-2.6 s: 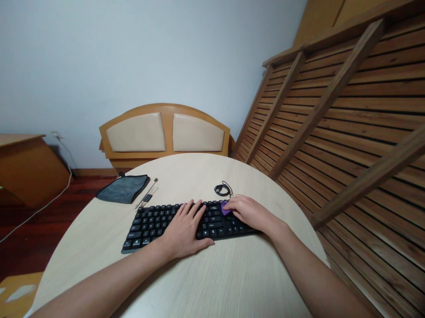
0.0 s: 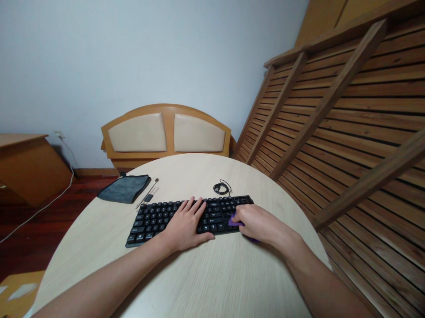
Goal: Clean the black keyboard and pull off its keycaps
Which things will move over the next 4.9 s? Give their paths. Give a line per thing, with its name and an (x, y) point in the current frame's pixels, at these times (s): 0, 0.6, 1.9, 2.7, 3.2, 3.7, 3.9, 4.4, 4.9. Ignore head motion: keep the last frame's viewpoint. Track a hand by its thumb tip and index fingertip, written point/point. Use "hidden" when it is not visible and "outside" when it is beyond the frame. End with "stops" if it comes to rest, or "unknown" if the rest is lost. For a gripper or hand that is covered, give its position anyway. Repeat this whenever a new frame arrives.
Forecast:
purple cleaning cloth: (236, 222) (240, 230) (252, 237) (224, 204) (247, 194) (236, 200) (237, 202) (242, 211) (248, 201)
right hand: (243, 223)/(234, 228) (237, 221)/(225, 221) (249, 225)/(239, 226) (229, 208)/(219, 206) (250, 194)/(241, 192) (241, 203)/(233, 204) (241, 205)/(235, 207) (242, 212)/(242, 218) (251, 195)/(240, 192)

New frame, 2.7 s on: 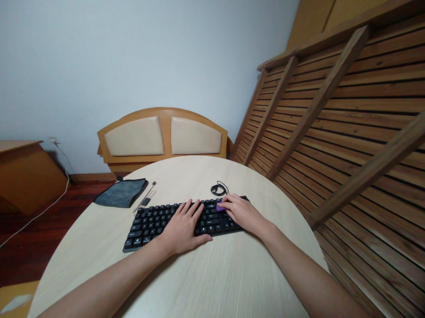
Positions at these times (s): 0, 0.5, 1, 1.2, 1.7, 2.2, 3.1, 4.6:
purple cleaning cloth: (221, 205) (244, 194) (233, 200) (234, 202) (239, 211) (245, 201) (250, 217) (249, 220)
right hand: (227, 208)/(217, 207) (247, 194)/(237, 193) (238, 203)/(230, 205) (238, 205)/(232, 208) (239, 212)/(239, 218) (248, 196)/(237, 193) (251, 213)/(243, 218) (248, 209)/(238, 209)

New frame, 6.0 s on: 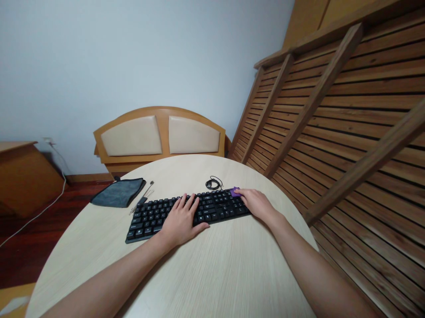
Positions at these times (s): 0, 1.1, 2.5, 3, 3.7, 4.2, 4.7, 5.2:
purple cleaning cloth: (235, 192) (244, 189) (242, 188) (217, 191) (203, 178) (251, 163) (237, 168) (239, 170)
right hand: (242, 196)/(234, 192) (248, 190)/(239, 186) (247, 192)/(239, 187) (238, 200)/(230, 198) (223, 187)/(219, 186) (258, 161)/(259, 162) (243, 173)/(245, 173) (248, 179)/(249, 177)

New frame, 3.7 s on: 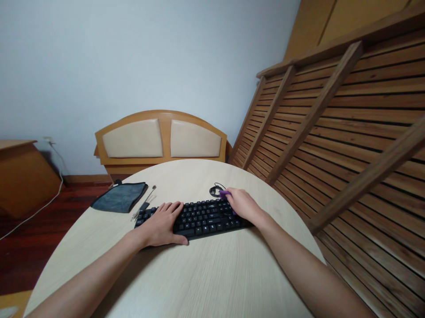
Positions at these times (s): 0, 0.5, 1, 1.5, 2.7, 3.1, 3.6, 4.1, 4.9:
black keyboard: (194, 221) (197, 218) (197, 218) (197, 218) (197, 218) (197, 218) (197, 218) (203, 225) (210, 226)
purple cleaning cloth: (224, 194) (260, 174) (244, 177) (246, 180) (249, 183) (251, 184) (250, 188) stops
small white-handled brush: (145, 200) (145, 200) (145, 200) (145, 200) (145, 200) (145, 200) (145, 200) (148, 196) (152, 187)
right hand: (227, 194)/(223, 193) (262, 168)/(262, 170) (245, 180)/(247, 180) (251, 186)/(252, 184) (255, 185)/(252, 182) (259, 188)/(257, 187) (242, 182)/(240, 183) (215, 215)/(212, 205) (221, 219)/(218, 204)

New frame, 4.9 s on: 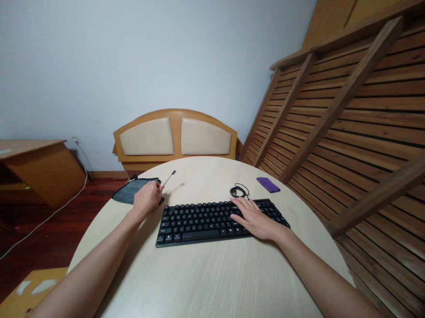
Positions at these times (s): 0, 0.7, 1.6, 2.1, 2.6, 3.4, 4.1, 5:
black keyboard: (222, 221) (240, 224) (249, 226) stops
small white-handled brush: (165, 183) (196, 207) (181, 210) (175, 210) (175, 209) (175, 211) (177, 211) (180, 204)
left hand: (163, 187)/(160, 191) (190, 206)/(191, 208) (173, 209)/(171, 212) (166, 210)/(165, 212) (165, 212)/(165, 213) (166, 213)/(164, 214) (170, 213)/(169, 215) (173, 203)/(174, 206)
right hand: (232, 216)/(228, 201) (224, 233)/(221, 206) (235, 235)/(230, 209) stops

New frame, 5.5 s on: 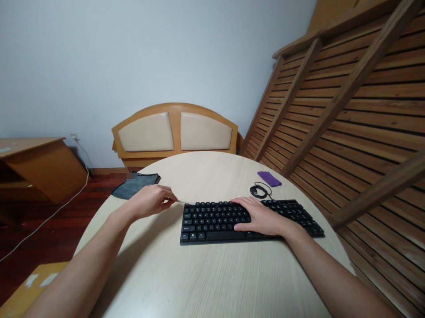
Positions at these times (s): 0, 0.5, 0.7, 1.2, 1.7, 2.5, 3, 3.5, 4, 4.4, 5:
small white-handled brush: (180, 202) (181, 204) (182, 201) (183, 201) (182, 204) (193, 205) (195, 206) (201, 205) (204, 205) (198, 203) (202, 205)
left hand: (170, 202)/(177, 204) (170, 202)/(177, 205) (171, 200)/(177, 203) (175, 200)/(177, 203) (173, 202)/(176, 208) (185, 204)/(190, 206) (188, 205)/(190, 207) (192, 205)/(196, 208) (196, 206)/(201, 207) (189, 204)/(194, 205) (193, 204)/(197, 206)

